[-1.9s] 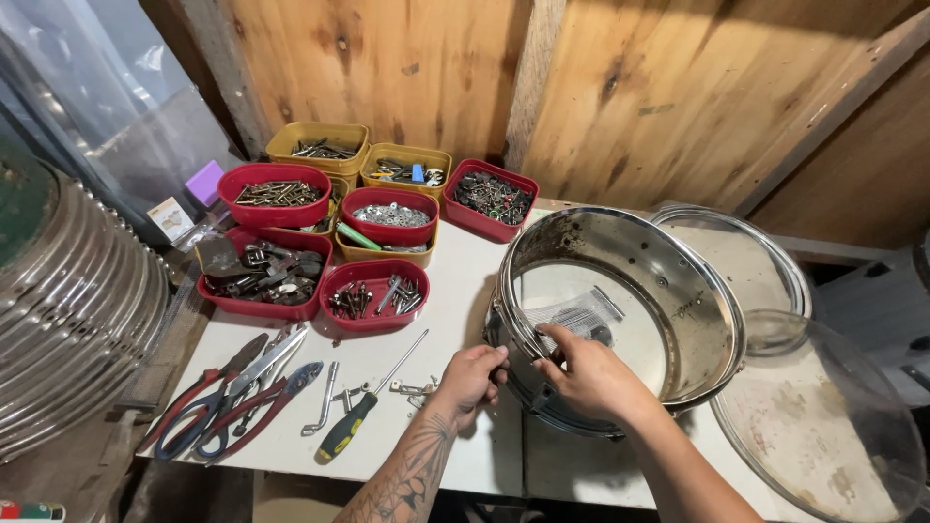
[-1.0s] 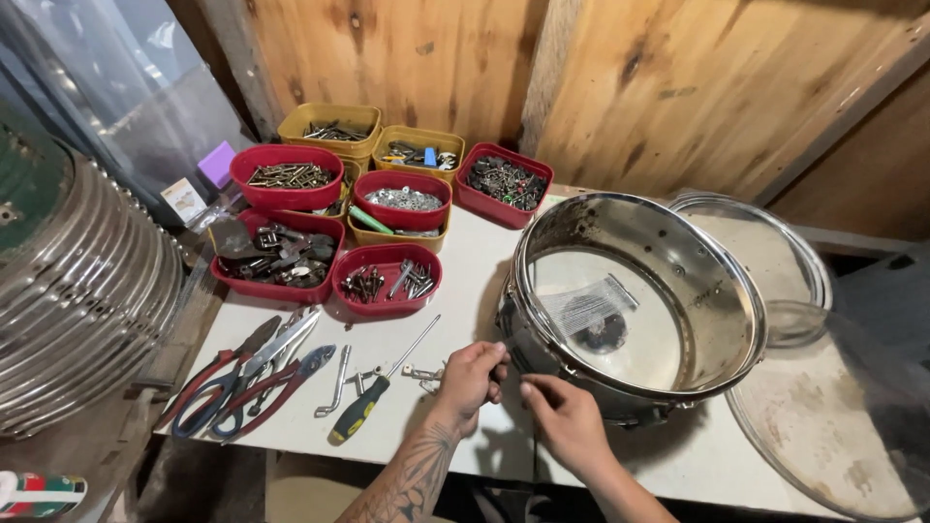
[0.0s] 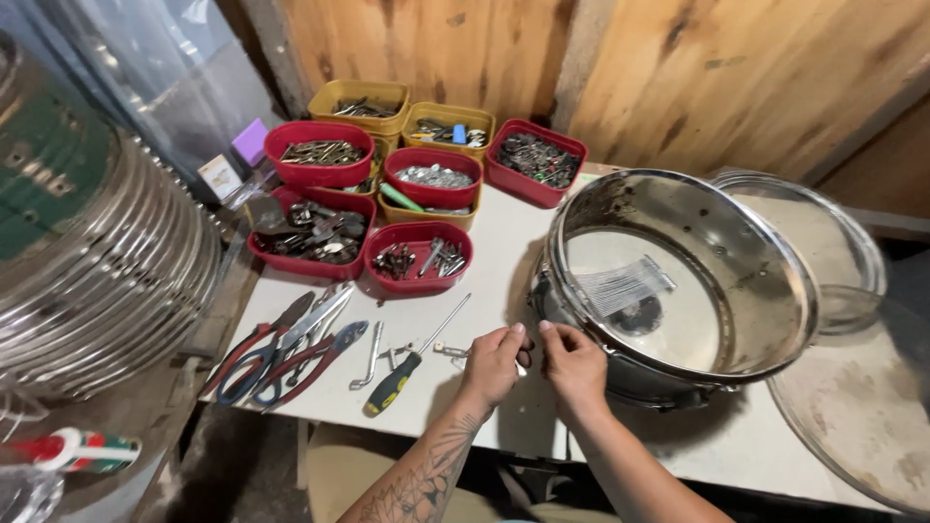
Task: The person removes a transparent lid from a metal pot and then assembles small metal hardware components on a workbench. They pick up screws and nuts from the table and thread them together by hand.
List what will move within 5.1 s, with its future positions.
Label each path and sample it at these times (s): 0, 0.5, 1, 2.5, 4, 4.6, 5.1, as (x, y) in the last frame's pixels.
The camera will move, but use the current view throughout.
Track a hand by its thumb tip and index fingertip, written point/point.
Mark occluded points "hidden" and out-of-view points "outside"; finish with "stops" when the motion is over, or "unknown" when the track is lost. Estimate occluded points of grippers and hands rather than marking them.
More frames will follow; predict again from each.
chrome lever bracket: (450, 350) (450, 350) (450, 350) (450, 350) (505, 387) stops
small flat metal plate: (459, 363) (459, 363) (459, 363) (460, 363) hidden (480, 376) (479, 389)
left hand: (522, 325)/(529, 348) (444, 402)/(440, 396) (442, 362)/(445, 356) (446, 362)/(450, 350) (461, 361)/(460, 355) (470, 374)/(469, 368) (473, 387)/(473, 380)
right hand: (546, 322)/(547, 329) (545, 324)/(542, 333) (542, 327)/(537, 339) (536, 339)/(536, 338) (521, 408)/(524, 394) (500, 395)/(499, 381) (511, 400)/(511, 389)

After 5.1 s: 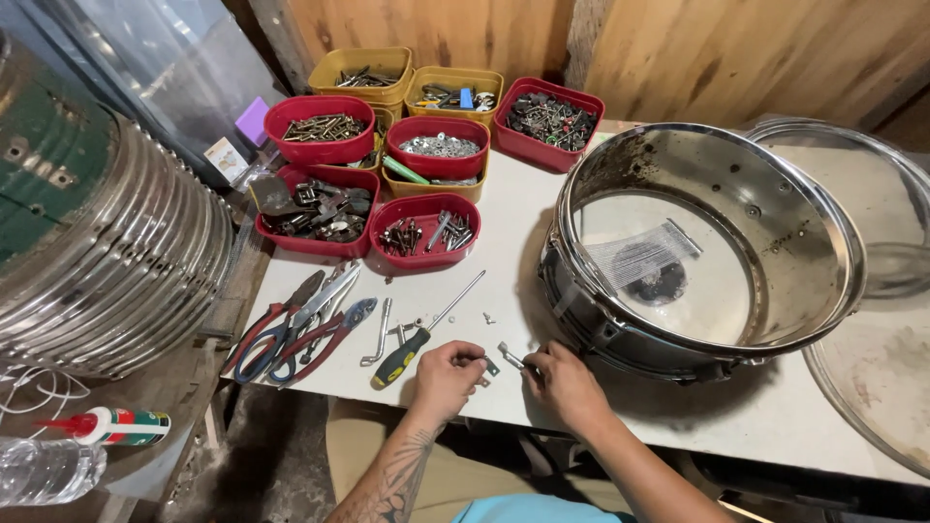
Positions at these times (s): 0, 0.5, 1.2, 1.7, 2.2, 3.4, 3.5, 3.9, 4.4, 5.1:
chrome lever bracket: (516, 360) (511, 370) (507, 375) (509, 376) (509, 387) (514, 384) (511, 393) (513, 396) (524, 367) (534, 354)
small flat metal plate: (488, 365) (491, 357) (499, 374) (501, 375) (505, 387) (506, 384) (505, 393) hidden hidden hidden
left hand: (484, 362)/(484, 356) (489, 360)/(493, 351) (491, 372)/(500, 366) (498, 380)/(504, 370) (503, 388)/(510, 380) (510, 389)/(517, 374) (512, 403)/(517, 385) (507, 396)/(514, 392) (480, 346)/(482, 338) (479, 324)/(480, 314)
right hand: (524, 374)/(525, 364) (521, 380)/(516, 371) (520, 379)/(515, 372) (523, 375)/(517, 373) (518, 386)/(517, 379) (520, 388)/(523, 375) (519, 396)/(523, 383) (515, 402)/(514, 393) (533, 376)/(533, 366) (544, 359)/(541, 359)

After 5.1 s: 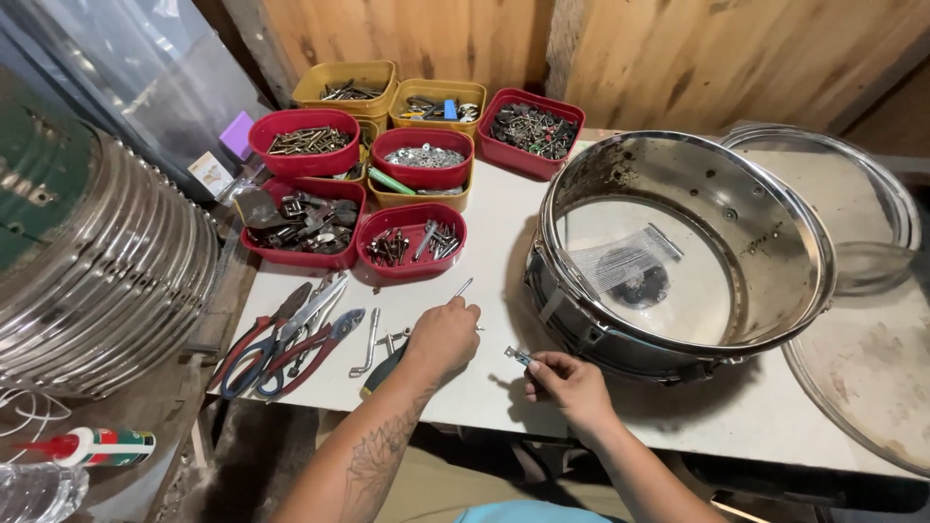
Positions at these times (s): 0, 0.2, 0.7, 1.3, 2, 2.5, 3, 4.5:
chrome lever bracket: (522, 359) (520, 357) (515, 360) (508, 360) (503, 363) (498, 364) (492, 371) (478, 378)
small silver screw: (478, 328) (479, 329) (487, 359) hidden hidden hidden hidden hidden
left hand: (467, 331)/(468, 321) (475, 332)/(472, 327) (500, 364)/(509, 349) (501, 369)/(501, 364) (496, 369)/(496, 361) (495, 374)/(488, 347) (490, 383)/(484, 355) (482, 388)/(475, 377)
right hand: (532, 363)/(529, 364) (530, 363)/(529, 362) (519, 363)/(518, 362) (512, 366)/(514, 363) (510, 376)/(506, 364) (507, 377)/(503, 366) (500, 387)/(499, 373) (483, 402)/(482, 384)

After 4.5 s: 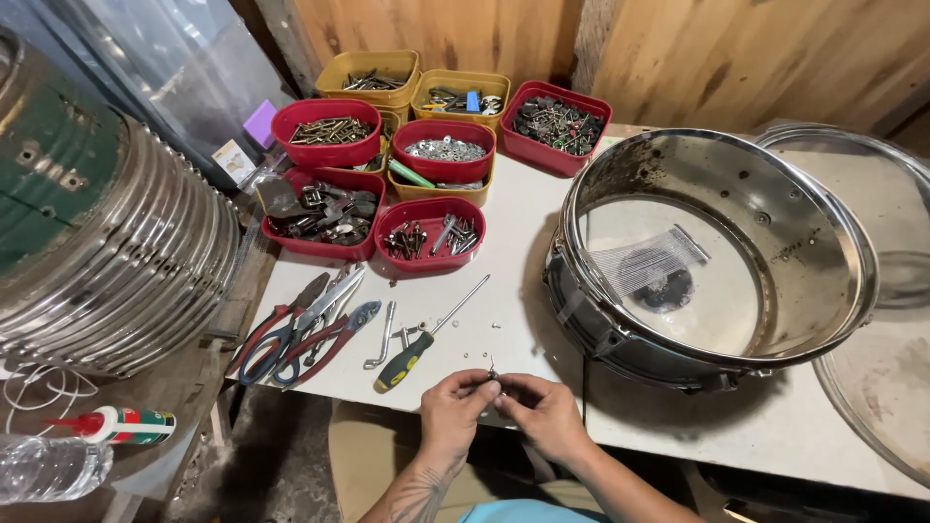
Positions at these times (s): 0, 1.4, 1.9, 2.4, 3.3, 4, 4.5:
chrome lever bracket: (493, 376) (475, 366) (496, 355) (499, 356) (504, 356) (504, 356) (459, 345)
left hand: (496, 386)/(489, 375) (478, 372)/(471, 363) (497, 364)/(490, 353) (498, 364)/(491, 353) (504, 368)/(495, 356) (503, 366)/(496, 354) (460, 329)/(451, 321)
right hand: (497, 400)/(496, 382) (499, 350)/(493, 355) (504, 355)/(502, 357) (506, 358)/(504, 355) (511, 358)/(511, 367) (521, 352)/(516, 371) (537, 355)/(536, 345)

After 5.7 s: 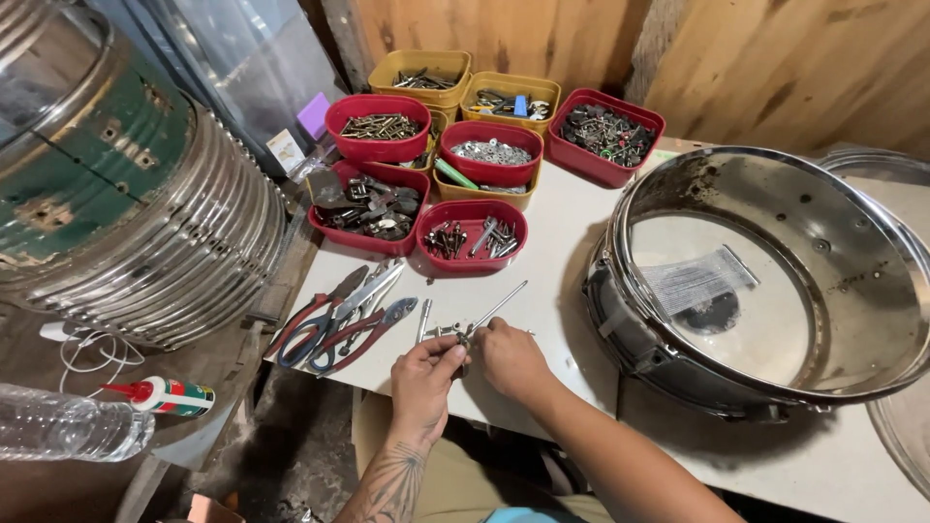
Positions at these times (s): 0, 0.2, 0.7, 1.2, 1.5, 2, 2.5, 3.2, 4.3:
chrome lever bracket: (465, 337) (471, 338) (489, 342) (525, 336) (504, 340) (533, 358) (556, 381) (563, 383) (566, 387)
left hand: (463, 351)/(457, 338) (470, 352)/(467, 340) (480, 343)/(479, 336) (513, 337)/(510, 332) (501, 354)/(497, 340) (531, 369)/(528, 360) (553, 386)/(556, 381) (563, 395)/(559, 385) (556, 402)/(560, 375)
right hand: (475, 353)/(482, 349) (476, 353)/(485, 349) (524, 337)/(510, 337) (557, 355)/(551, 347) (596, 376)/(599, 377) (568, 357)/(582, 381) (559, 378)/(552, 389) (571, 378)/(565, 397) (566, 392)/(558, 393)

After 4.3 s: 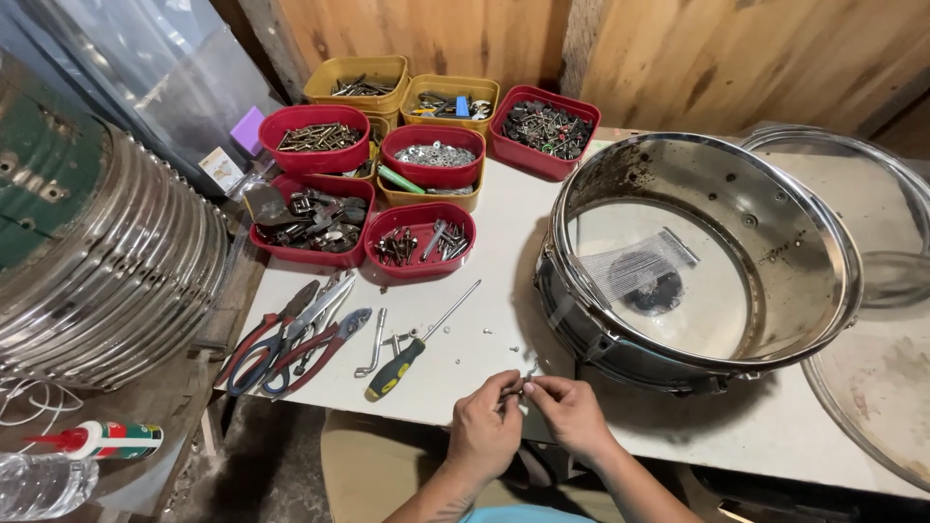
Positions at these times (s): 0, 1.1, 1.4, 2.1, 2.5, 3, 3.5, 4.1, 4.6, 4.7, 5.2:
chrome lever bracket: (523, 382) (536, 379) (525, 378) (521, 380) (521, 383) (514, 383) (510, 371) (511, 381) (516, 387) (520, 393) (522, 406)
left hand: (513, 398)/(516, 371) (518, 373)/(520, 367) (516, 383)/(521, 377) (514, 379)/(509, 381) (515, 384)/(515, 379) (506, 384)/(514, 364) (503, 376)/(499, 351) (505, 388)/(500, 375) (510, 397)/(505, 385) (516, 402)/(510, 390) (522, 410)/(513, 405)
right hand: (525, 386)/(518, 388) (537, 389)/(533, 400) (524, 391)/(521, 397) (515, 395)/(530, 401) (517, 397)/(534, 405) (519, 398)/(533, 407) (515, 384)/(514, 369) (533, 389)/(520, 369) (526, 384)/(522, 391) (528, 387)/(537, 398) (540, 381)/(527, 401)

